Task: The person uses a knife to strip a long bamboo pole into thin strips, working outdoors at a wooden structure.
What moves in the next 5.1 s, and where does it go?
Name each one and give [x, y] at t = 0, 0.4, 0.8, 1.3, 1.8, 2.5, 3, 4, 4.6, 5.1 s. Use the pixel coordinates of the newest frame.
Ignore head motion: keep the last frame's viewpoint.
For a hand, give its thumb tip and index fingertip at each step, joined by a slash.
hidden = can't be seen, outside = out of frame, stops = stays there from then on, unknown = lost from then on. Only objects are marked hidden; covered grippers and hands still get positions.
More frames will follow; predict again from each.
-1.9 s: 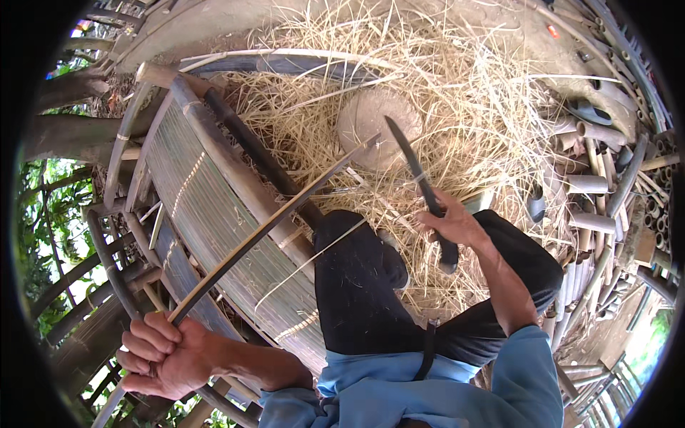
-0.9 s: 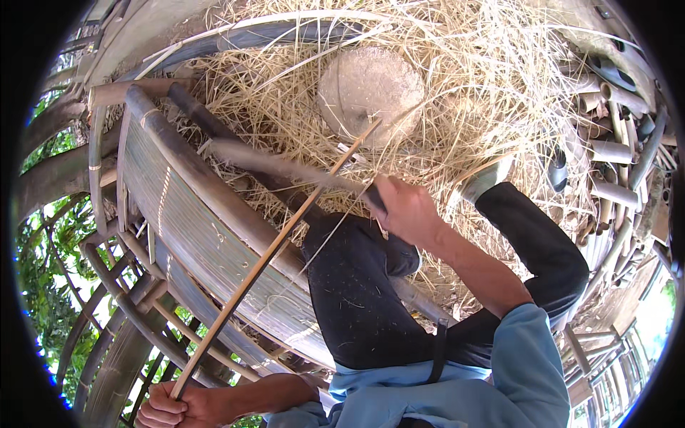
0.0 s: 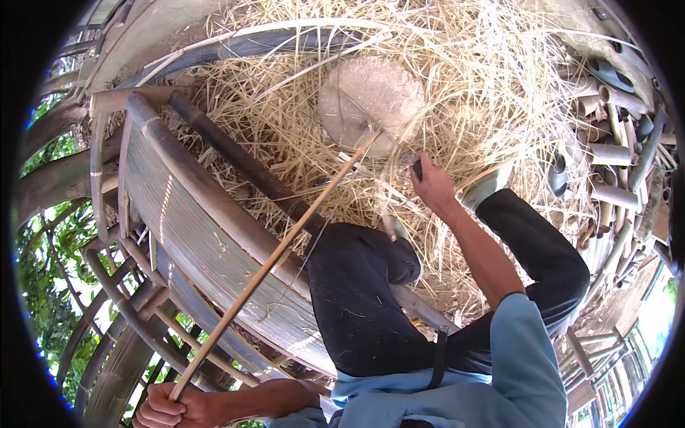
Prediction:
long knife with black handle: [385, 132] [305, 186] [380, 142] [349, 158] [358, 150] [341, 161] [358, 156] [388, 153] [656, 276] [627, 205]
long flat bamboo strip: [268, 265] [277, 273] [276, 271] [279, 283] [272, 268] [268, 279] [260, 292] [188, 383] [246, 396] [129, 417]
right hand: [404, 171]/[414, 162] [375, 204]/[386, 192] [402, 172]/[410, 164] [383, 191]/[397, 180] [386, 181]/[399, 176] [383, 195]/[395, 179] [391, 187]/[401, 177] [382, 203]/[392, 191] [604, 271]/[600, 261] [597, 226]/[588, 232]

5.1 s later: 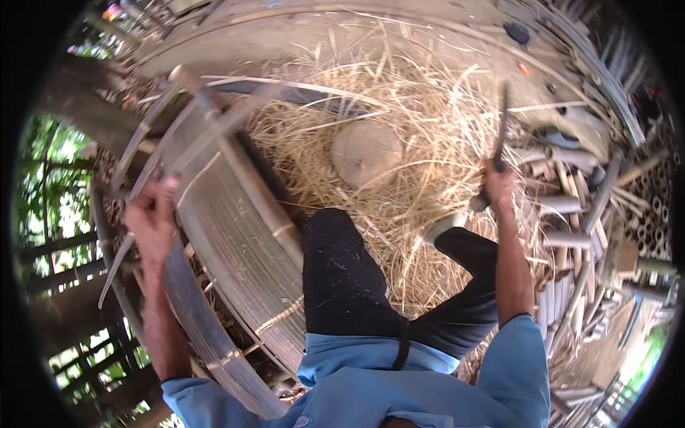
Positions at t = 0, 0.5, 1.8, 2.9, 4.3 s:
long knife with black handle: [500, 144] [439, 140] [402, 121] [407, 115] [426, 111]
long flat bamboo strip: [184, 158] [239, 105] [386, 143] [392, 132] [132, 177]
left hand: [171, 182]/[172, 192] [108, 70]/[141, 54] [366, 87]/[378, 100] [378, 83]/[386, 94] [39, 256]/[69, 205]
right hand: [485, 157]/[486, 169] [438, 166]/[447, 159] [413, 143]/[421, 138] [419, 140]/[427, 138] [425, 139]/[435, 144]

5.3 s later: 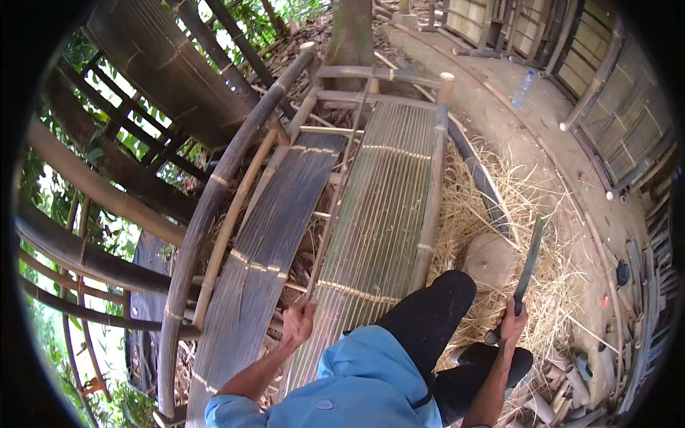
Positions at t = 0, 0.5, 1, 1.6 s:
long knife with black handle: [527, 273] [512, 267] [502, 267] [431, 234]
left hand: [312, 300]/[307, 308] [346, 253]/[333, 246] [325, 251]/[320, 248] [316, 258]/[313, 254]
right hand: [510, 296]/[507, 305] [501, 295]/[502, 305] [503, 300]/[514, 299] [443, 270]/[454, 257]

